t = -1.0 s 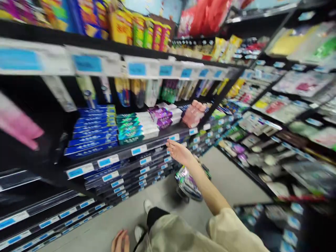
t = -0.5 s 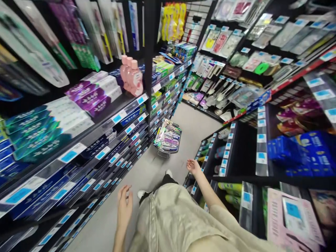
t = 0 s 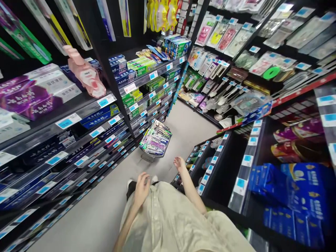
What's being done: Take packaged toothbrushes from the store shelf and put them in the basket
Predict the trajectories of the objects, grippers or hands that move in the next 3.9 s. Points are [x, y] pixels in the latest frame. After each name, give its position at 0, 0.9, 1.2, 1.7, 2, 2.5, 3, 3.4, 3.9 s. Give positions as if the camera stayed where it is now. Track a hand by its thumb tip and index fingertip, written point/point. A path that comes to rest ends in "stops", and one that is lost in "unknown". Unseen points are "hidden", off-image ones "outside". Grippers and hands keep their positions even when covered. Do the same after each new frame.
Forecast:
gold and black twin toothbrush pack: hidden hidden hidden [163, 127] [163, 127] [163, 127] [163, 127] [164, 126] [170, 127]
left hand: [147, 181]/[149, 178] [162, 142]/[163, 141] [154, 142]/[155, 141] [168, 148]/[168, 150] [175, 145]/[177, 151] [175, 145]/[175, 151] [175, 153]/[178, 155] [177, 147]/[177, 148] [166, 127]/[166, 127]
right hand: [176, 157]/[178, 158] [185, 144]/[187, 145] [175, 130]/[175, 130] [167, 123]/[166, 122] [169, 128]/[168, 126] [168, 131]/[167, 130] [168, 131]/[167, 129] [169, 130]/[168, 130] [174, 130]/[175, 131]

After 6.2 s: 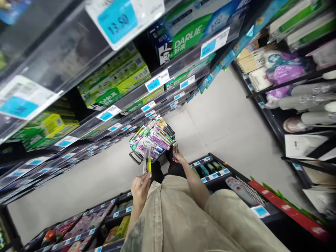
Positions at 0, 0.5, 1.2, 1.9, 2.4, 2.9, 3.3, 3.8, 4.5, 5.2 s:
gold and black twin toothbrush pack: [175, 148] [173, 165] [69, 239] [57, 246] outside hidden hidden hidden hidden hidden
white and yellow toothbrush pack: [148, 162] [120, 191] [73, 247] [68, 246] [39, 239] [31, 226] [31, 214] [38, 213] outside outside
left hand: [147, 178]/[151, 173] [124, 206]/[125, 202] outside outside/[86, 231] outside/[48, 226] [27, 238]/[44, 218] [30, 225]/[44, 208] [35, 224]/[49, 208] outside/[10, 235] [6, 243]/[21, 220]
right hand: [172, 152]/[173, 154] [170, 164]/[170, 165] outside/[82, 237] outside/[79, 240] outside outside unknown

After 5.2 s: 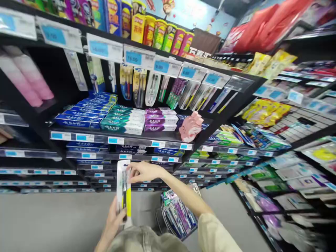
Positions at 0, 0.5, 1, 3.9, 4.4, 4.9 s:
white and yellow toothbrush pack: [124, 191] [141, 189] [187, 180] [213, 103] [201, 97] [217, 95]
left hand: [125, 205]/[121, 194] [139, 203]/[133, 191] [176, 194]/[165, 190] unknown
right hand: [126, 185]/[124, 173] [139, 181]/[138, 174] [189, 172]/[187, 167] [211, 108]/[208, 111] [197, 98]/[199, 99] [233, 118]/[227, 116]

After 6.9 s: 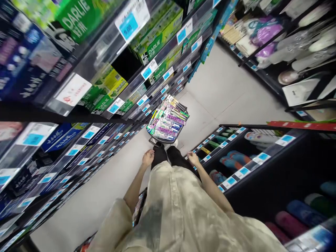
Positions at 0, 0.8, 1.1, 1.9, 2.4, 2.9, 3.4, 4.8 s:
purple and green toothbrush pack: hidden [159, 119] [158, 119] [159, 121] [172, 145] [178, 156] [168, 163] [79, 213]
left hand: [152, 155]/[155, 153] [156, 129]/[154, 125] [156, 127]/[154, 125] [156, 130]/[155, 128] [164, 152]/[164, 148] [165, 161]/[168, 155] [151, 169]/[149, 166] [48, 230]/[49, 216]
right hand: [186, 153]/[186, 153] [182, 161]/[182, 163] [181, 158]/[181, 160] [179, 159]/[179, 161] [181, 151]/[180, 150] [189, 150]/[186, 150] [176, 166]/[177, 164] [91, 228]/[88, 237]

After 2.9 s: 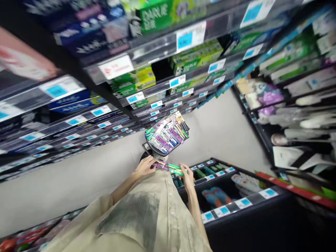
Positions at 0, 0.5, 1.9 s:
purple and green toothbrush pack: [168, 167] [157, 171] [45, 185]
left hand: [154, 167]/[159, 163] [139, 169]/[138, 166] [2, 190]/[13, 175]
right hand: [182, 165]/[179, 165] [165, 175]/[166, 174] [51, 207]/[43, 216]

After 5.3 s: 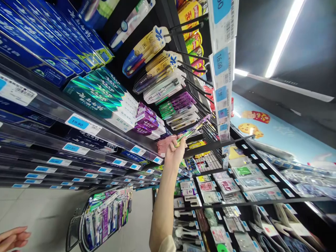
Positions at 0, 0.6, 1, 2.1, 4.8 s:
purple and green toothbrush pack: [193, 130] [177, 106] [177, 106] hidden hidden
right hand: [185, 134]/[182, 137] [177, 117]/[172, 117] [154, 173]/[150, 169] outside outside

